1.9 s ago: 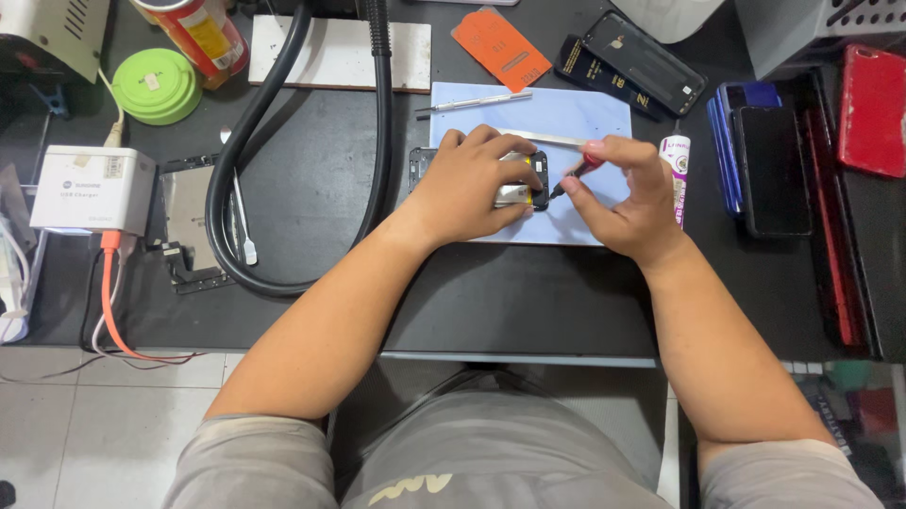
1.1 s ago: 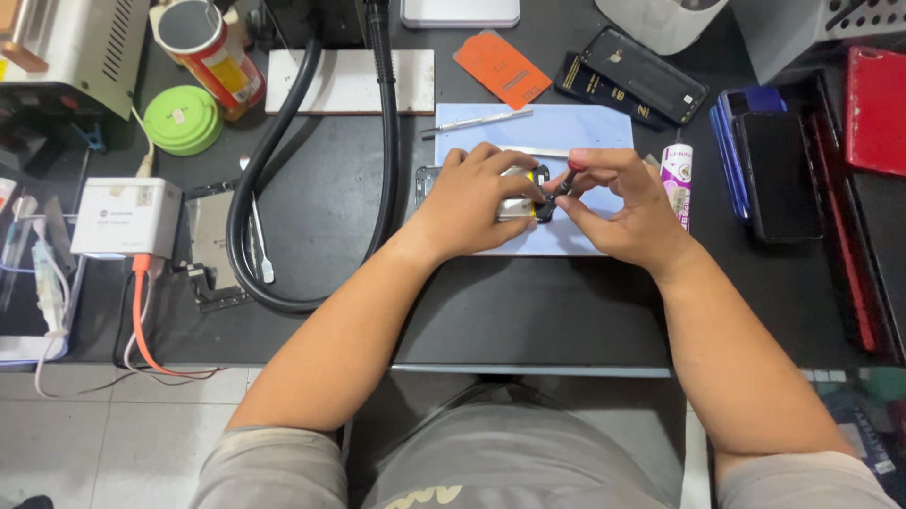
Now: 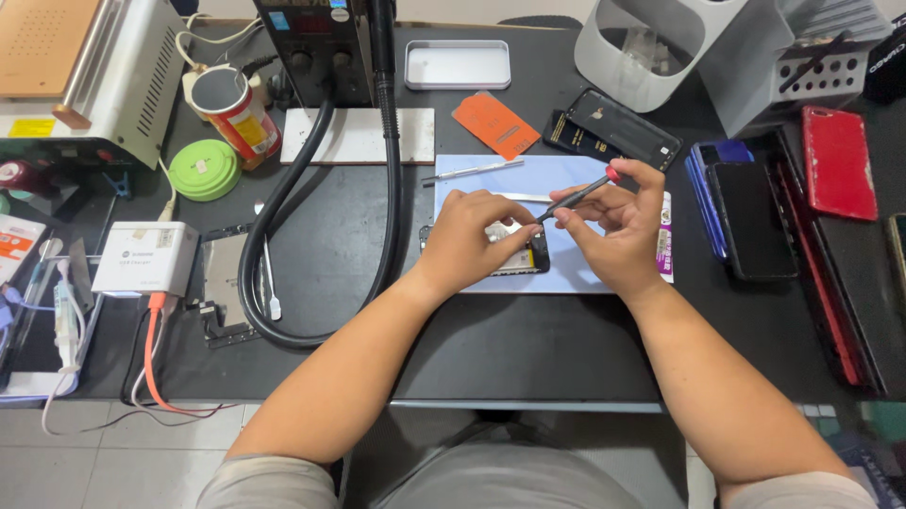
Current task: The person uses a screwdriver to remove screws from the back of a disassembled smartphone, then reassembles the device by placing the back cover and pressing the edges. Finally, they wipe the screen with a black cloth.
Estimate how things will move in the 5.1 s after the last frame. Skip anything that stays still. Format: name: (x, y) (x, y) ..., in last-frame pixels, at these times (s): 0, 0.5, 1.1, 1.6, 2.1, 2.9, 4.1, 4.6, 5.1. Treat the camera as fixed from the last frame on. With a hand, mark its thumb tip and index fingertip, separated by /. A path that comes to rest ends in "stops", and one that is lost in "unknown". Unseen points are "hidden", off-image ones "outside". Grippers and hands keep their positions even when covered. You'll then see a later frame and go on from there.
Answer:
precision screwdriver with red cap: (576, 197) (575, 203) (577, 205) (579, 202) (577, 203) (592, 196) (566, 199) (556, 203) (548, 203)
left hand: (537, 235)/(527, 230) (536, 235)/(524, 231) (527, 235)/(519, 231) (534, 236)/(526, 233) (538, 237)/(530, 231) (534, 230)/(527, 225) (524, 286)/(508, 226) stops
right hand: (560, 215)/(609, 163) (558, 218)/(609, 177) (560, 215)/(614, 175) (559, 218)/(611, 175) (559, 218)/(611, 178) (574, 206)/(635, 167) (548, 212)/(588, 173) (539, 217)/(573, 177) (542, 220)/(565, 181)

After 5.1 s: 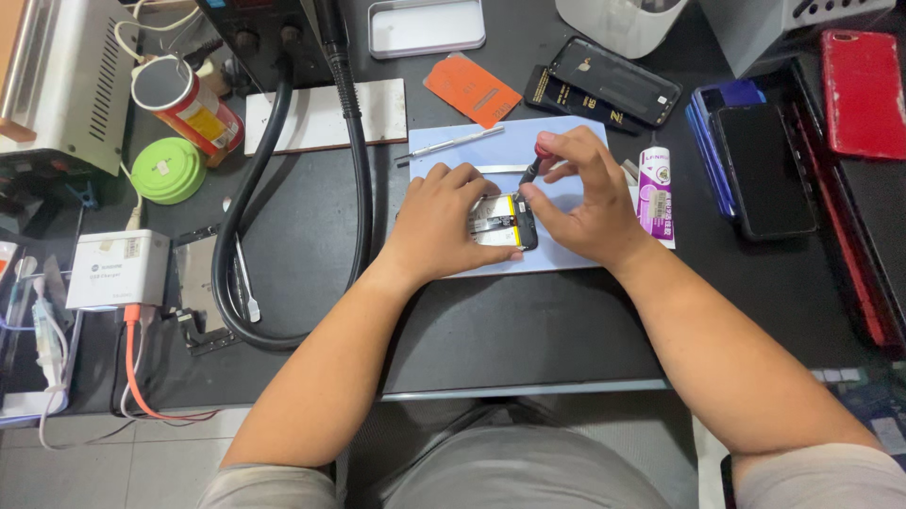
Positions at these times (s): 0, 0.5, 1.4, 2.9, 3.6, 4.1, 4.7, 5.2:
precision screwdriver with red cap: (531, 170) (532, 174) (530, 171) (544, 167) (557, 163) (558, 163) (565, 159) (566, 160)
left hand: (516, 262)/(492, 199) (516, 263)/(493, 198) (516, 264)/(491, 199) (512, 211)/(498, 206) stops
right hand: (528, 189)/(546, 142) (537, 181)/(548, 144) (529, 187)/(544, 146) (528, 186)/(569, 128) (541, 180)/(592, 123) (539, 182)/(592, 129) (551, 174)/(610, 124) (554, 173)/(611, 125)

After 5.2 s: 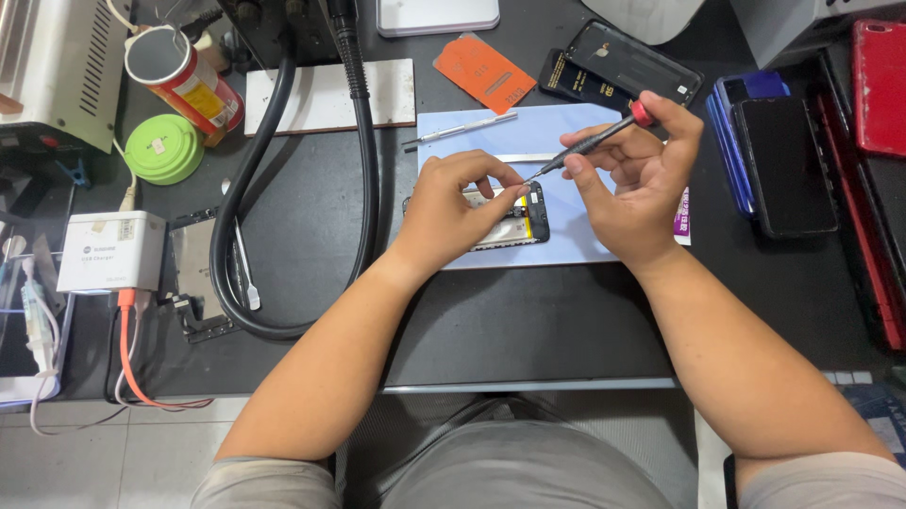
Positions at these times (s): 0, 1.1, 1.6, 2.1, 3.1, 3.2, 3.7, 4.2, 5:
precision screwdriver with red cap: (585, 146) (582, 147) (582, 144) (586, 143) (580, 136) (575, 138) (559, 143) (553, 148) (545, 155)
left hand: (526, 193)/(517, 186) (518, 186)/(509, 178) (514, 181)/(507, 173) (513, 179)/(509, 174) (528, 255)/(506, 167) (524, 260)/(511, 178) (522, 252)/(523, 195) (523, 253)/(521, 197) (515, 252)/(505, 175)
right hand: (570, 160)/(636, 110) (576, 159)/(642, 118) (578, 151)/(643, 113) (580, 154)/(645, 110) (570, 149)/(618, 97) (565, 150)/(605, 97) (554, 153)/(583, 97) (562, 150)/(576, 106) (546, 171)/(554, 123)

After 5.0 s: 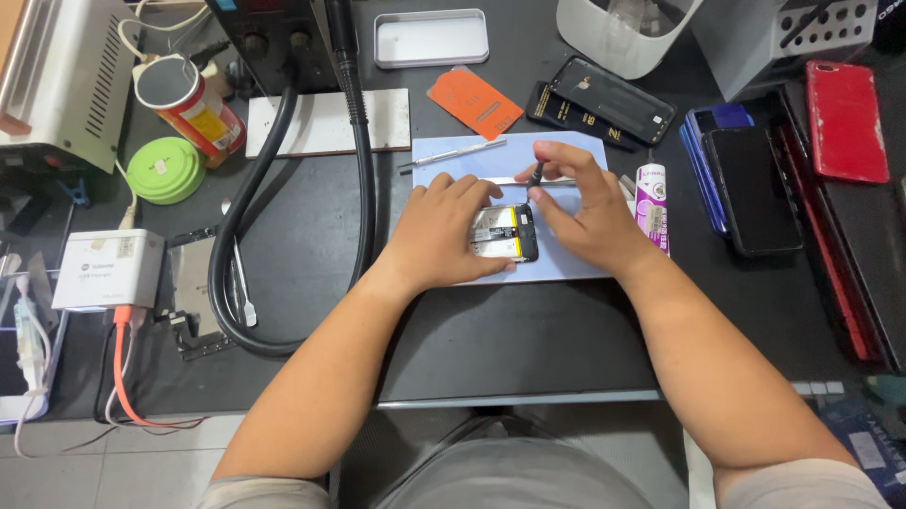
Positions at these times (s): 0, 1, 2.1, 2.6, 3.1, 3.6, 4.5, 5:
black smartphone with exposed battery: (470, 236) (474, 229) (462, 229) (476, 250) (483, 277) stops
precision screwdriver with red cap: (535, 178) (582, 145) (553, 173) stops
left hand: (506, 270)/(497, 198) (502, 262)/(484, 196) (435, 206)/(523, 241) (487, 235)/(530, 268) (504, 249)/(538, 316) (503, 245)/(535, 319) (505, 256)/(534, 321) (508, 257)/(530, 322)
right hand: (534, 194)/(542, 151) (575, 150)/(600, 125) (553, 177)/(548, 170) (547, 214)/(542, 169) (536, 239)/(529, 222) (536, 237)/(529, 224) (554, 228)/(533, 229) (557, 231)/(533, 234)

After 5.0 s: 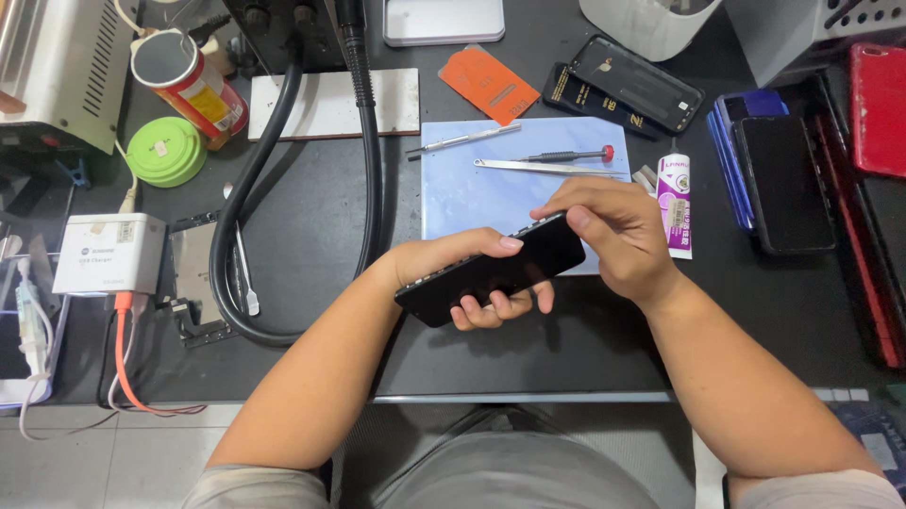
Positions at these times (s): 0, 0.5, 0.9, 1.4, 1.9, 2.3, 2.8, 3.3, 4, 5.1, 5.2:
black smartphone with exposed battery: (490, 269) (489, 274) (491, 263) (524, 189) (478, 164) (513, 197) (515, 195) (509, 194) (506, 193) (479, 174) (479, 174)
left hand: (517, 243)/(538, 312) (523, 251)/(534, 312) (529, 229)/(532, 292) (395, 116)/(482, 126) (480, 174)/(475, 124) (512, 208)/(516, 154) (516, 202)/(517, 158) (509, 191)/(511, 158) (506, 194)/(507, 157) (469, 165)/(487, 132) (465, 166)/(489, 133)
right hand: (572, 217)/(545, 219) (552, 226)/(549, 228) (530, 260)/(532, 238) (555, 218)/(567, 215) (524, 243)/(543, 195) (525, 210)/(537, 171) (523, 205)/(521, 169) (521, 201)/(516, 174) (518, 212)/(516, 183) (504, 260)/(497, 226) (504, 250)/(493, 232)

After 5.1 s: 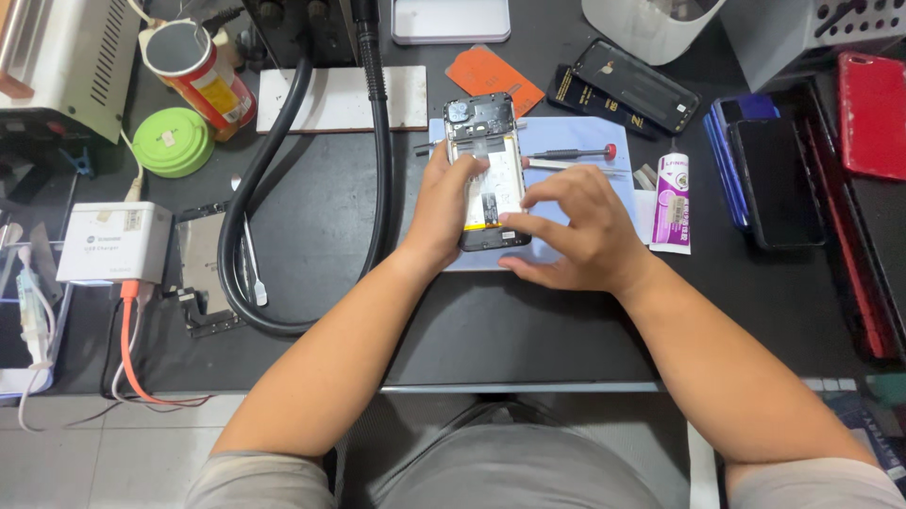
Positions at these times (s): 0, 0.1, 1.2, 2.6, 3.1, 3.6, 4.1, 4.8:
black smartphone with exposed battery: (487, 171) (487, 171) (481, 147) (483, 149) (485, 150) (485, 149) (485, 149) (500, 156)
left hand: (478, 162)/(494, 132) (475, 162)/(497, 132) (478, 148)/(491, 113) (512, 156)/(507, 147) (510, 154)/(511, 150) (510, 153)/(509, 151) (511, 155)/(509, 150) (524, 172)/(525, 172)
right hand: (511, 253)/(507, 219) (511, 244)/(503, 224) (577, 154)/(580, 146) (564, 160)/(558, 151) (562, 158)/(558, 149) (563, 157)/(559, 148) (562, 160)/(557, 149) (546, 179)/(560, 151)

